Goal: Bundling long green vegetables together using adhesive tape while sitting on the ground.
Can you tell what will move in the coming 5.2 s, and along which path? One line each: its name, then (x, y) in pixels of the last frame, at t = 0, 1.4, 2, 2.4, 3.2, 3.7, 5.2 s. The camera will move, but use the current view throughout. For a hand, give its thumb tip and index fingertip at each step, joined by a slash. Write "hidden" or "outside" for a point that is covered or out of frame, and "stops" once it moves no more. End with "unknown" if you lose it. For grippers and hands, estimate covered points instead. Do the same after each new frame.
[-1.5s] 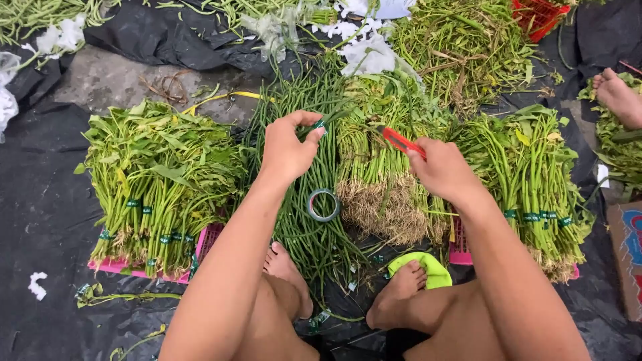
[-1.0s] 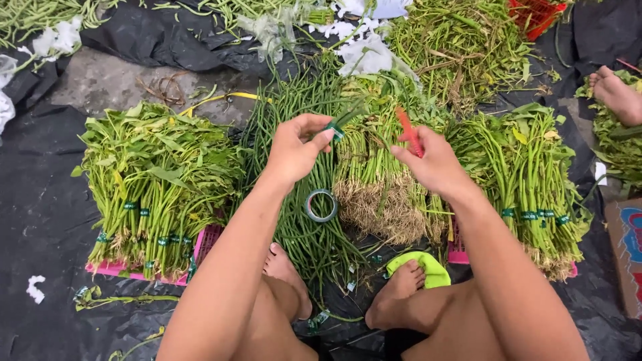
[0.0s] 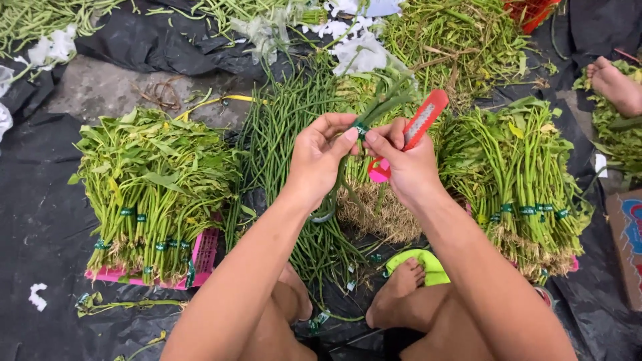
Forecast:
red utility knife: (413, 130) (407, 143) (385, 155) (400, 140) (364, 152) (325, 171) (334, 163)
bundle of long green beans: (361, 130) (364, 143) (351, 157) (257, 78) (253, 165) (287, 243) (226, 54)
left hand: (352, 135)/(356, 121) (353, 152)/(362, 140) (336, 140)/(352, 147) (257, 93)/(247, 65) (268, 173)/(269, 163) (322, 217)/(300, 206) (243, 45)/(248, 26)
right hand: (366, 132)/(397, 148) (387, 132)/(368, 134) (359, 155)/(352, 150) (378, 132)/(374, 110) (339, 156)/(343, 146) (309, 196)/(310, 168) (322, 180)/(329, 161)

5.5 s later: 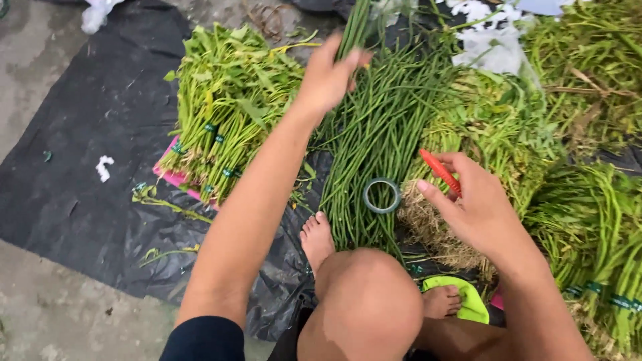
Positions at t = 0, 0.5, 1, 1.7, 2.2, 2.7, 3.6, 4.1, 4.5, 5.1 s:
red utility knife: (440, 172) (439, 186) (451, 189) (493, 150) (471, 177) (396, 198) (383, 171) (439, 195) (491, 169) outside
green tape roll: (381, 196) (381, 196) (387, 191) (485, 146) (464, 89) (372, 13) outside (373, 68) (418, 95) (497, 124)
bundle of long green beans: (353, 35) (298, 160) (312, 167) stops
bundle of long green beans: hidden hidden hidden hidden hidden hidden hidden (430, 174) (472, 180) (640, 158)
left hand: (356, 55)/(361, 48) (287, 186)/(287, 167) (371, 216)/(375, 199) (455, 155)/(453, 135) (461, 98)/(444, 78) (392, 50)/(346, 36) (372, 62)/(319, 42) (387, 87)/(342, 63) (404, 84)/(373, 65) (473, 111)/(471, 107)
right hand: (426, 187)/(438, 164) (425, 202)/(428, 176) (435, 204)/(442, 179) (488, 168)/(490, 182) (462, 175)/(465, 207) (378, 184)/(378, 186) (379, 189)/(372, 180) (443, 196)/(427, 183) (496, 181)/(481, 170) outside

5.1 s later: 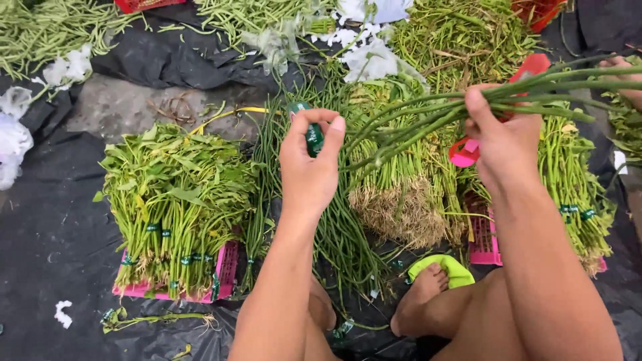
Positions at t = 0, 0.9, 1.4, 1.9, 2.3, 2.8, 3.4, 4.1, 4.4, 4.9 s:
red utility knife: (502, 108) (508, 111) (487, 128) (411, 159) (417, 157) (418, 152) (417, 146) (421, 140) (425, 142) (420, 145)
green tape roll: (312, 133) (303, 116) (334, 138) (363, 159) (364, 192) (365, 198) (364, 197) (372, 196) (370, 194) hidden
bundle of long green beans: (476, 103) (484, 106) (479, 123) (399, 157) (399, 155) (395, 154) (389, 154) (398, 147) (398, 146) (390, 145)
left hand: (338, 121)/(337, 118) (315, 107)/(334, 109) (224, 113)/(248, 116) (374, 147)/(380, 161) (372, 152)/(380, 182) (372, 144)/(384, 168) (378, 141)/(385, 163) (386, 156)/(384, 148) (379, 148)/(386, 149) (371, 137)/(384, 153)
right hand: (469, 90)/(474, 92) (477, 98)/(477, 94) (449, 135)/(452, 128) (378, 172)/(381, 160) (380, 161)/(386, 156) (382, 157)/(388, 148) (377, 148)/(388, 144) (386, 133)/(400, 146) (385, 128)/(408, 144) (387, 125)/(397, 140)

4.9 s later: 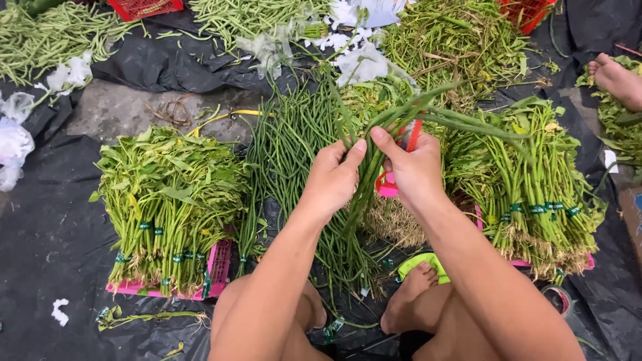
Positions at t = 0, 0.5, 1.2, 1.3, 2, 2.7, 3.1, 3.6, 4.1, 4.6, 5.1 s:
red utility knife: (405, 148) (401, 138) (450, 126) (446, 127) (408, 143) (410, 142) (400, 147) (398, 150) (409, 141) (408, 142) (424, 136)
green tape roll: hidden hidden hidden hidden (333, 141) hidden hidden hidden hidden hidden (364, 176)
bundle of long green beans: (376, 148) (373, 147) (433, 116) (429, 118) (390, 130) (386, 136) (372, 143) (359, 138) (369, 153) (362, 154) (380, 160)
left hand: (357, 141)/(371, 156) (350, 139)/(361, 149) (315, 159)/(323, 177) (318, 160)/(325, 178) (351, 128)/(353, 134) (380, 155)/(374, 166) (368, 152)/(364, 177) (366, 145)/(367, 164) (378, 145)/(383, 168) (371, 149)/(378, 164) (389, 164)/(391, 181)
right hand: (373, 129)/(383, 144) (378, 125)/(377, 139) (434, 105)/(430, 116) (431, 108)/(428, 117) (386, 131)/(381, 141) (392, 128)/(388, 137) (376, 136)/(378, 144) (374, 135)/(375, 144) (392, 124)/(390, 132) (388, 126)/(384, 138) (410, 111)/(407, 123)

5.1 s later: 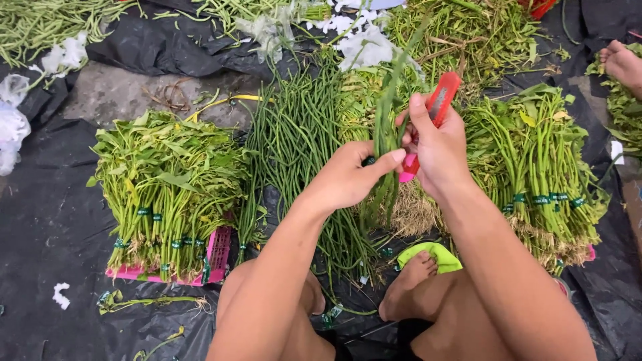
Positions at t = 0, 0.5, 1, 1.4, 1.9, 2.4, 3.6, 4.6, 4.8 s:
red utility knife: (431, 120) (407, 128) (402, 151) (401, 147) (401, 141) (409, 135) (438, 127) (402, 148) (393, 161)
green tape roll: (368, 161) (361, 157) hidden hidden hidden hidden (307, 123) (350, 157) (339, 157)
bundle of long green beans: (385, 145) (374, 146) (373, 146) (375, 141) (372, 144) (380, 140) (418, 138) (381, 151) (373, 165)
left hand: (395, 150)/(396, 168) (388, 141)/(381, 166) (382, 153)/(372, 150) (384, 167)/(362, 159) (374, 153)/(375, 171) (382, 141)/(382, 171) (286, 96)/(313, 90) (404, 198)/(371, 157) (338, 112)/(353, 131)
right hand: (418, 94)/(414, 107) (389, 111)/(391, 128) (393, 104)/(374, 134) (369, 123)/(364, 151) (371, 121)/(379, 145) (383, 110)/(388, 130) (429, 94)/(415, 102) (363, 148)/(367, 157) (355, 176)/(363, 184)

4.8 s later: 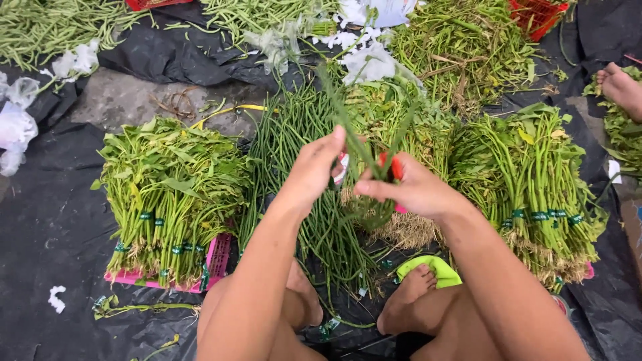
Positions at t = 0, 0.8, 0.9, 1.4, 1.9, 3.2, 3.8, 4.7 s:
red utility knife: (393, 172) (384, 167) (383, 167) (398, 153) (402, 149) (426, 145) (426, 144) (404, 154)
green tape roll: (340, 166) (327, 155) (330, 158) (336, 142) (334, 141) (359, 153) (361, 163) (337, 137)
bundle of long green beans: (373, 175) (362, 166) (362, 166) (377, 159) (377, 157) (388, 158) (393, 161) (376, 164)
left hand: (341, 124)/(355, 142) (311, 115)/(332, 123) (322, 118)/(341, 126) (313, 109)/(332, 109) (311, 106)/(330, 105) (380, 147)/(382, 156) (379, 164)/(384, 169) (369, 142)/(363, 136)
right hand: (355, 186)/(363, 194) (356, 171)/(365, 193) (353, 172)/(360, 192) (371, 147)/(367, 156) (375, 142)/(372, 155) (387, 138)/(388, 137) (383, 141)/(387, 153) (364, 158)/(370, 173)

